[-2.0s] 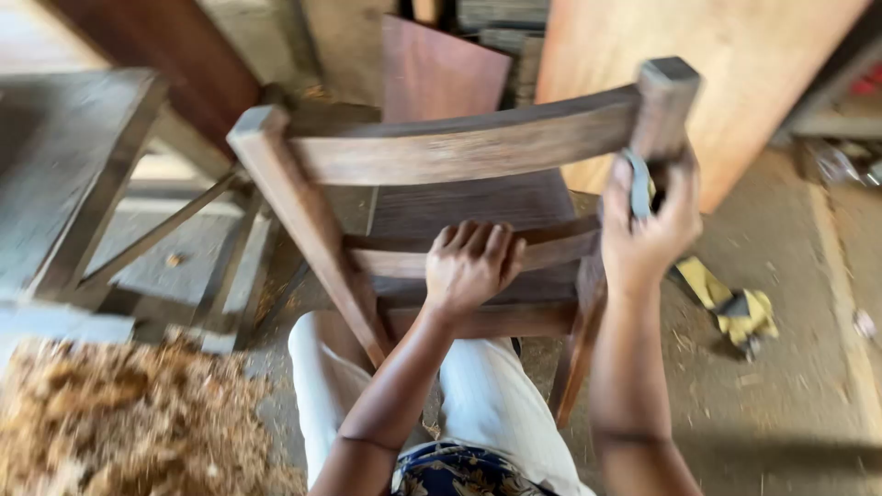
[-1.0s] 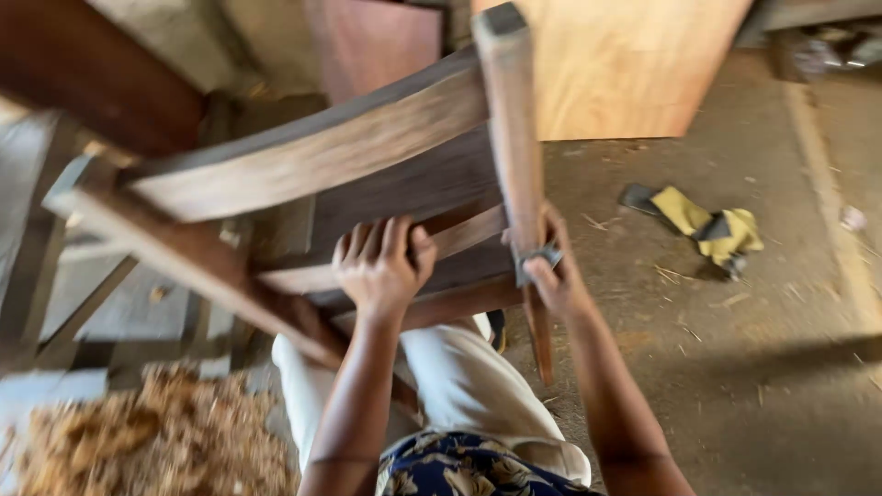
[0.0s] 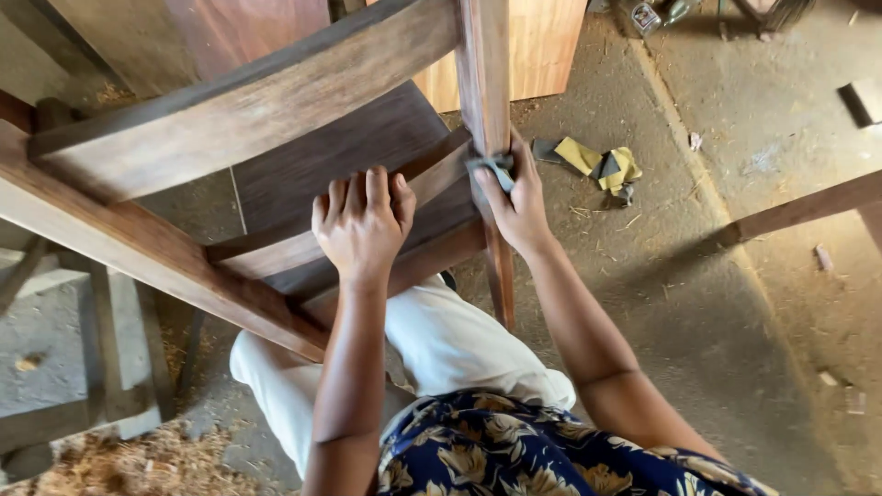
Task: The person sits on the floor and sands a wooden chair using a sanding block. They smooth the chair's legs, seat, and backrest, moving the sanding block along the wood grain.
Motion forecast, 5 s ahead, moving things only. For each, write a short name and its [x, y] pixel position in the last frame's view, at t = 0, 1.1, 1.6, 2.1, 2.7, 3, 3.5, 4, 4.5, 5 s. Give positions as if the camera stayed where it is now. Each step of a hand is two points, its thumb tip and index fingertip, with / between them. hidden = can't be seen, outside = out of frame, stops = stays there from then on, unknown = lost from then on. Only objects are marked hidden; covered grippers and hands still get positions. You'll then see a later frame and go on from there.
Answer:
grey folded sandpaper block: [493, 174] [518, 24] [500, 215] [502, 214] [505, 213] [539, 5] [525, 239] [511, 57] [508, 252] [506, 186]
right hand: [481, 167]/[500, 121] [503, 20]/[498, 10] [502, 199]/[507, 166] unknown

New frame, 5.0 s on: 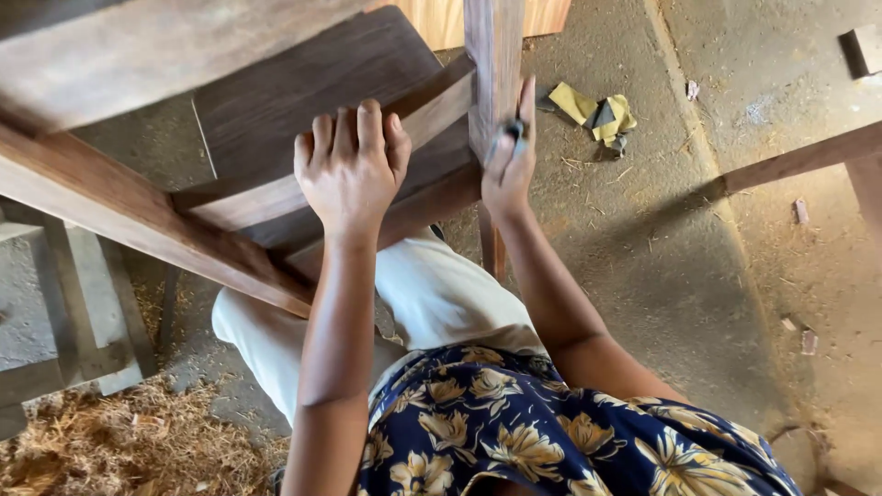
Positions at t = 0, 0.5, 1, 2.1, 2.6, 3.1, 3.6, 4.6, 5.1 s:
grey folded sandpaper block: [510, 134] [513, 121] [507, 233] [507, 185] [509, 190] [501, 176] [491, 157] [537, 10] [515, 232]
left hand: [388, 111]/[369, 117] [385, 102]/[363, 108] [389, 113]/[368, 114] [389, 116]/[369, 121] [387, 110]/[367, 115] [391, 114]/[370, 117] [396, 121]/[371, 114] [388, 107]/[367, 113] [370, 134]/[358, 122]
right hand: [509, 136]/[531, 88] [511, 116]/[531, 70] [506, 225]/[521, 190] [504, 177]/[523, 137] [506, 182]/[525, 145] unknown

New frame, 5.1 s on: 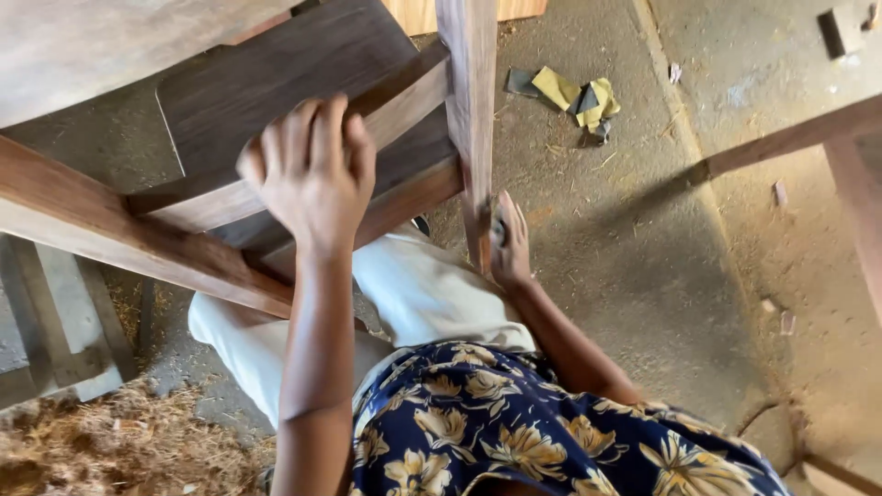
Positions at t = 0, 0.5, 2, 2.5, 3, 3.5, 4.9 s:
dark wooden chair: [303, 154] [343, 151] [349, 150] [349, 132] [367, 158] [379, 158] [372, 151]
grey folded sandpaper block: [496, 227] hidden [275, 248] [221, 245] [222, 260] [229, 258] [244, 277]
left hand: [340, 132]/[328, 119] [288, 269]/[236, 262] [229, 281]/[182, 259] [205, 272]/[200, 236] [218, 294]/[211, 253] [225, 287]/[191, 259] [226, 298]/[228, 262]
right hand: [495, 225]/[503, 193] [488, 199]/[468, 200] [277, 267]/[268, 218] [251, 260]/[233, 249] [222, 285]/[212, 237] [250, 270]/[217, 235] [257, 290]/[264, 291]

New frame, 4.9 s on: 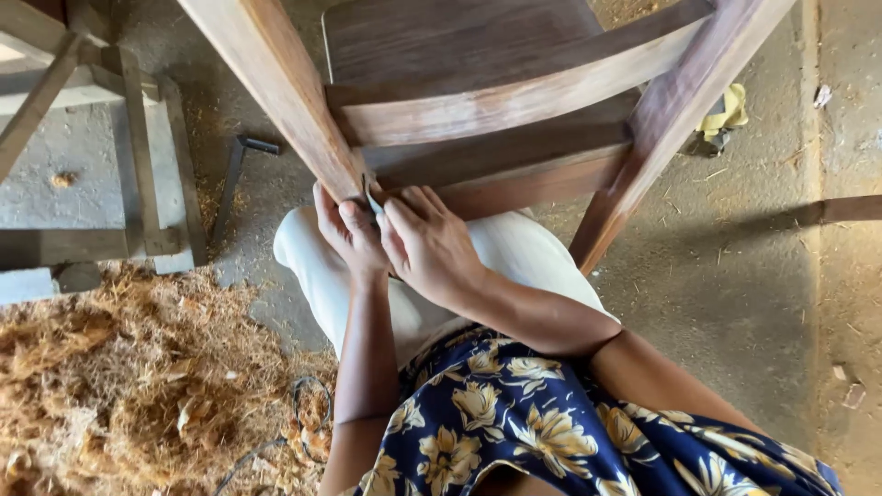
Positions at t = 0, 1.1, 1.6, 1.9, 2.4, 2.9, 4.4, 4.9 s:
grey folded sandpaper block: [372, 197] [377, 193] [349, 168] [371, 50] [349, 170] [314, 77] [294, 29] [289, 38]
right hand: [382, 214]/[385, 216] [384, 198]/[405, 218] [356, 182]/[356, 170] [370, 93]/[370, 76] [375, 192]/[361, 182] [345, 117]/[311, 49] [330, 91]/[299, 29] [316, 78]/[288, 30]

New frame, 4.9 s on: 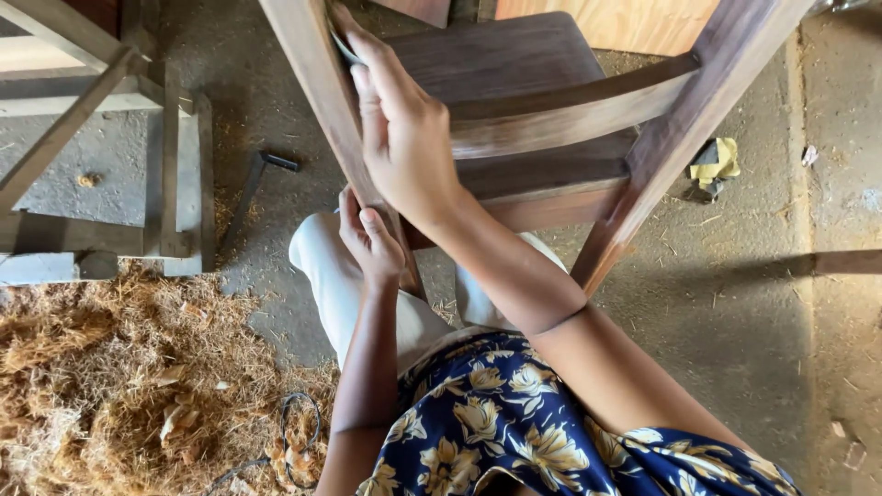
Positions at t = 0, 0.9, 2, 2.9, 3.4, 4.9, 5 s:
grey folded sandpaper block: [345, 44] [349, 61] [335, 27] [365, 78] [339, 123] [414, 153] [363, 142]
right hand: [361, 80]/[345, 37] [375, 98]/[361, 65] [372, 91]/[346, 43] [407, 83]/[365, 29] [365, 171]/[337, 119] [416, 182]/[417, 133] [381, 163]/[377, 115]

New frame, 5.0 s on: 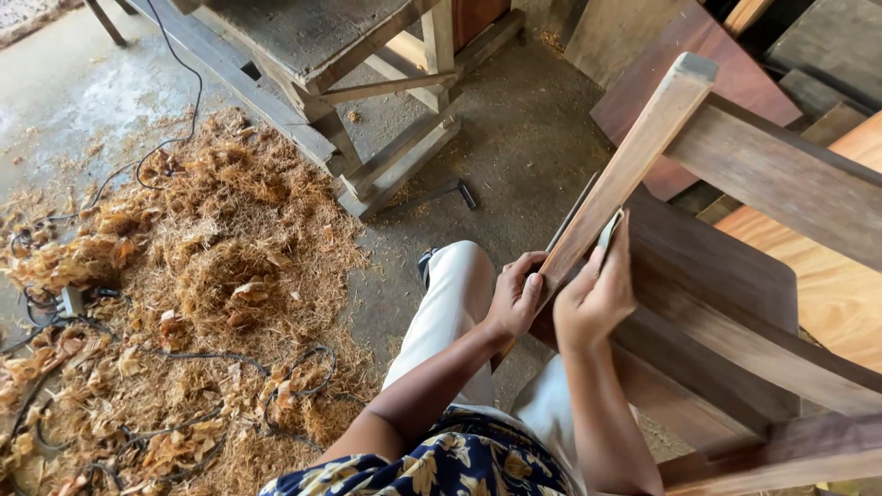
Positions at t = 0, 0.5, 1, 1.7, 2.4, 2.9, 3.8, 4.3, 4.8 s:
dark wooden chair: [712, 324] [710, 330] [721, 337] [719, 338] [713, 339] [727, 338] [703, 323] [694, 320] [708, 329]
grey folded sandpaper block: [609, 234] [607, 272] [567, 301] [629, 214] [623, 249] [608, 237] [656, 284] [624, 277] [647, 280]
right hand: [609, 255]/[632, 227] [602, 292]/[612, 268] [570, 315]/[566, 292] [624, 242]/[665, 179] [626, 270]/[661, 213] [589, 249]/[606, 237] [674, 295]/[658, 281] [652, 270]/[628, 266] unknown

